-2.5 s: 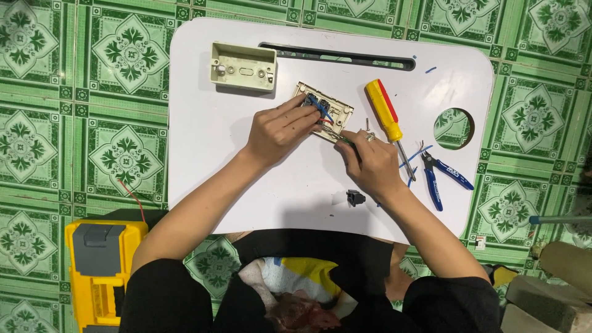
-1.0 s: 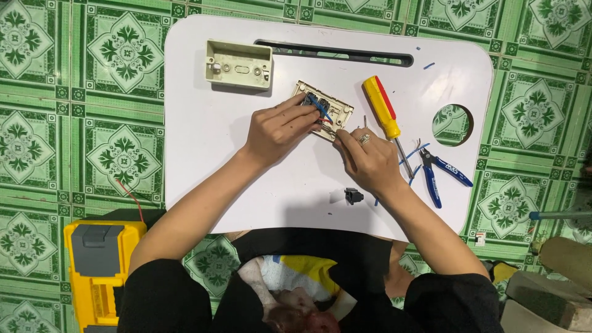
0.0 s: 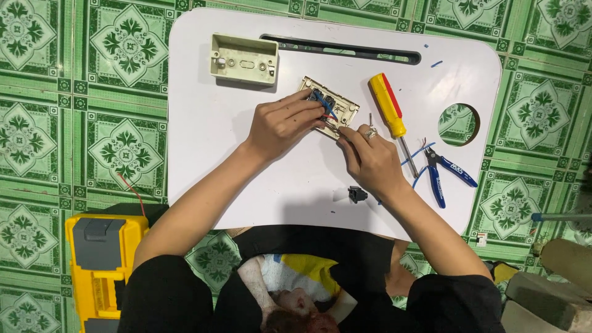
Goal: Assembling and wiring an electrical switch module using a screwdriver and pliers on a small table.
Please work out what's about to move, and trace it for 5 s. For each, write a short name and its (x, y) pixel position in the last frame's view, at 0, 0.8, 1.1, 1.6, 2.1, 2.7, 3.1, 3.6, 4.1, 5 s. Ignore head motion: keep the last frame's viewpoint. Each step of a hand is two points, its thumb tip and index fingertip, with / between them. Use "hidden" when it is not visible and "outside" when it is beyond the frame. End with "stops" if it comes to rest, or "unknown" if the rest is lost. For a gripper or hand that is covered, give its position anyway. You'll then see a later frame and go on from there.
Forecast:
green-handled screwdriver: (346, 135) (346, 136) (347, 135) (346, 135) (346, 134) (350, 150) (355, 154) (353, 148) (353, 151) (367, 155)
left hand: (323, 117)/(323, 112) (325, 117)/(323, 113) (325, 117)/(323, 113) (324, 117)/(322, 113) (325, 117)/(323, 113) (317, 110)/(315, 104) (319, 100)/(324, 102) (327, 101)/(323, 100) (326, 99)/(327, 99) (323, 100)/(317, 85)
right hand: (341, 136)/(339, 130) (343, 135)/(340, 131) (343, 135)/(339, 131) (341, 134)/(339, 129) (344, 134)/(339, 131) (344, 144)/(345, 141) (347, 152)/(347, 145) (346, 144)/(345, 144) (348, 143)/(346, 142) (362, 146)/(359, 144)

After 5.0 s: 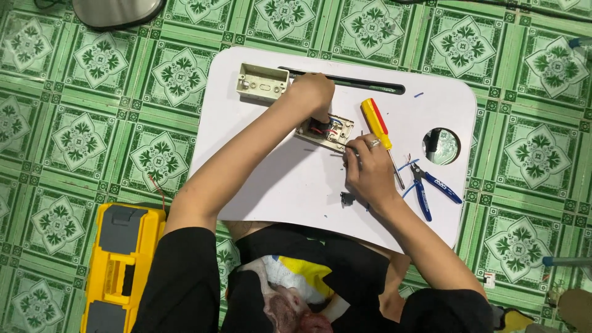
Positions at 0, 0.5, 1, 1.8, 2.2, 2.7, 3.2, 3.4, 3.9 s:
cream switch plate with red and blue wires: (325, 129) (322, 126) (331, 119) (330, 119) (338, 116) (342, 119) stops
green-handled screwdriver: (352, 156) (355, 148) (382, 142) (389, 141) (373, 136) stops
left hand: (323, 118)/(318, 107) (318, 121)/(317, 112) (330, 118)/(340, 100) (331, 108)/(333, 107) (334, 110)/(337, 106) (334, 121)/(339, 109) (338, 124)/(339, 115) stops
right hand: (347, 148)/(345, 147) (350, 148)/(345, 145) (369, 135)/(376, 131) (390, 139)/(395, 142) (376, 135)/(382, 137) (374, 138)/(378, 142) stops

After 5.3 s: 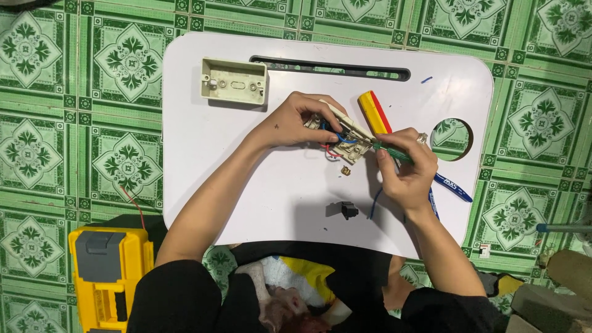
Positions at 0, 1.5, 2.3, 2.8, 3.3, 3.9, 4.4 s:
green-handled screwdriver: (379, 146) (383, 149) (380, 151) (379, 152) (378, 151) (376, 153) (373, 157)
right hand: (379, 146)/(378, 137) (397, 143)/(403, 125) (384, 147)/(400, 127) (379, 151)/(400, 127) (379, 150)/(403, 126) (376, 152)/(394, 135) (371, 157)/(383, 146)

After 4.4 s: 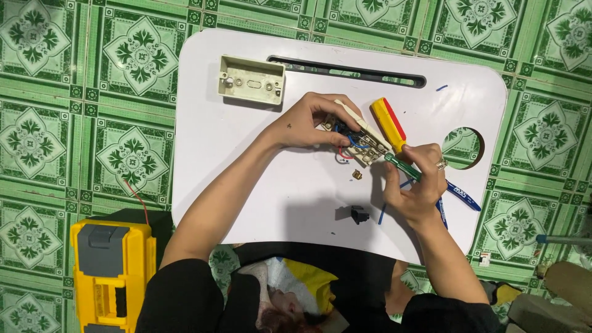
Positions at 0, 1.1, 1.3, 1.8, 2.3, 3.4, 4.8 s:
right hand: (388, 158)/(402, 147) (389, 154)/(390, 156) (386, 155)/(389, 152) (388, 154)/(388, 150) (388, 153)/(393, 145) stops

